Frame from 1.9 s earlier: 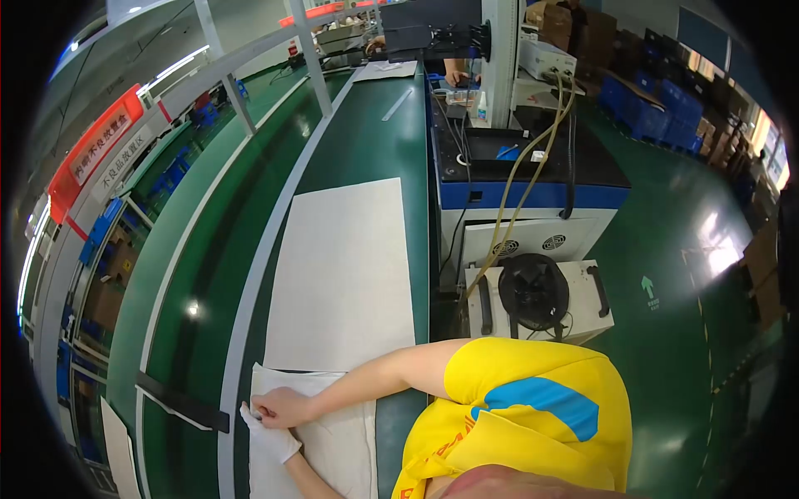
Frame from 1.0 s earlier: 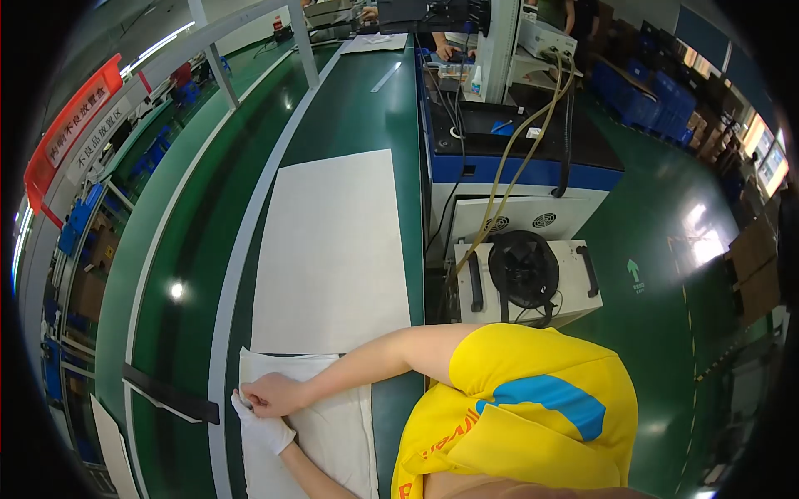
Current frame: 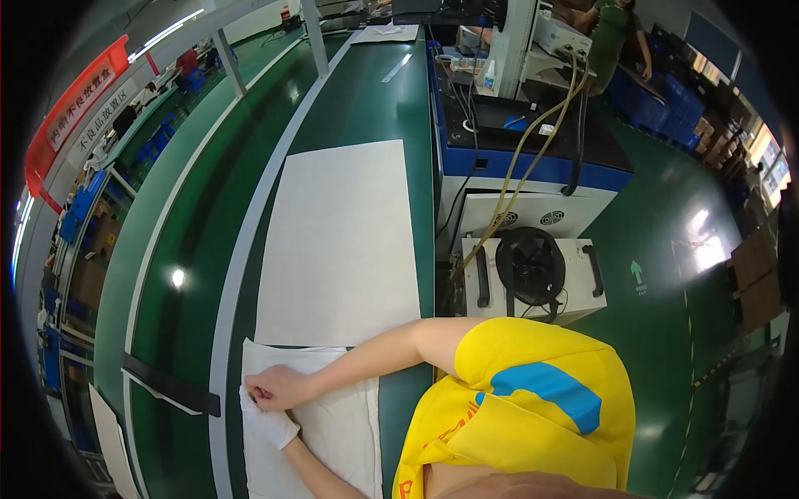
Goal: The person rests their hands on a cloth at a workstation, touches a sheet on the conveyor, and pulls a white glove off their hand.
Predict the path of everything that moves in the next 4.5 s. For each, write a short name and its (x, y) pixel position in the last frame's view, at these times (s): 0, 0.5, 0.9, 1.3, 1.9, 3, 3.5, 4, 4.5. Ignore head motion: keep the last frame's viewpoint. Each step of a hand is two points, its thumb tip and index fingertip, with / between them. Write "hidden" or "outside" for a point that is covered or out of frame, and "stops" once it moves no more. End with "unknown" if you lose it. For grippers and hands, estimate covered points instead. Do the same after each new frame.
right hand: (261, 401)/(263, 393) (261, 400)/(257, 386) (384, 329)/(372, 311) (406, 296)/(398, 265) (407, 292)/(398, 298) (386, 314)/(375, 284) (386, 311)/(376, 281) unknown

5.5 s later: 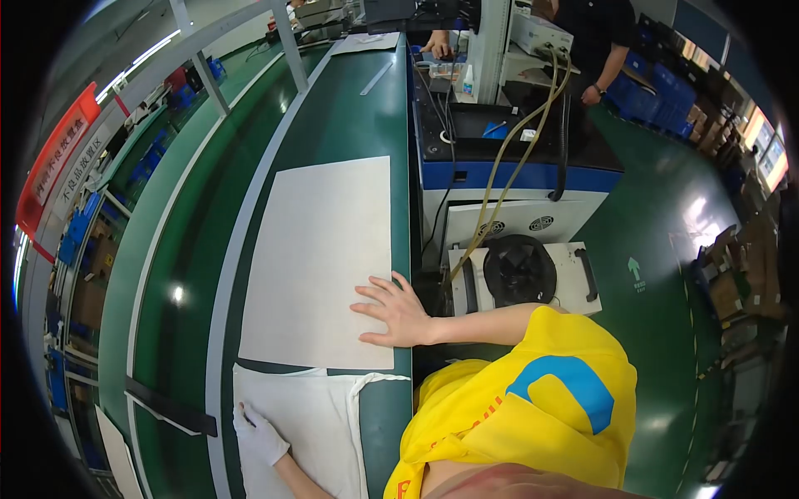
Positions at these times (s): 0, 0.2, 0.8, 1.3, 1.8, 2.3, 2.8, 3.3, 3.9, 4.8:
left hand: (246, 406)/(237, 403) (248, 406)/(240, 403) (246, 408)/(242, 403) (244, 412)/(245, 408) (243, 406)/(242, 405) (244, 407)/(241, 404) (244, 407)/(241, 405) (231, 419)/(222, 414) stops

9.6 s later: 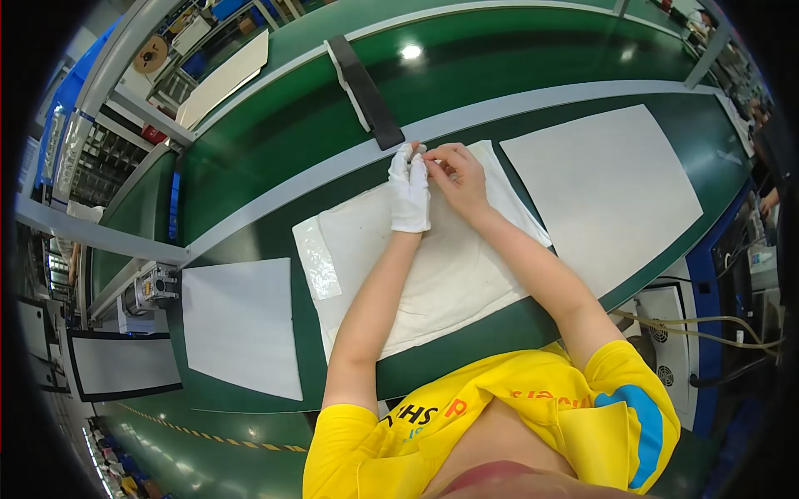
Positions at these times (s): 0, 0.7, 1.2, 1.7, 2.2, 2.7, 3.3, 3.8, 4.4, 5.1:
left hand: (418, 156)/(416, 144) (418, 160)/(413, 154) (415, 159)/(405, 153) (419, 159)/(406, 154) (418, 160)/(418, 149) (418, 159)/(411, 150) (420, 161)/(411, 160) (414, 157)/(402, 157) (420, 164)/(416, 163) (405, 156)/(408, 156)
right hand: (432, 164)/(428, 157) (429, 164)/(430, 158) (427, 165)/(430, 159) (428, 166)/(426, 156) (428, 164)/(431, 159) (429, 169)/(433, 165) (429, 169)/(430, 158) (425, 171)/(426, 163) (431, 168)/(429, 160) (421, 179)/(421, 174)

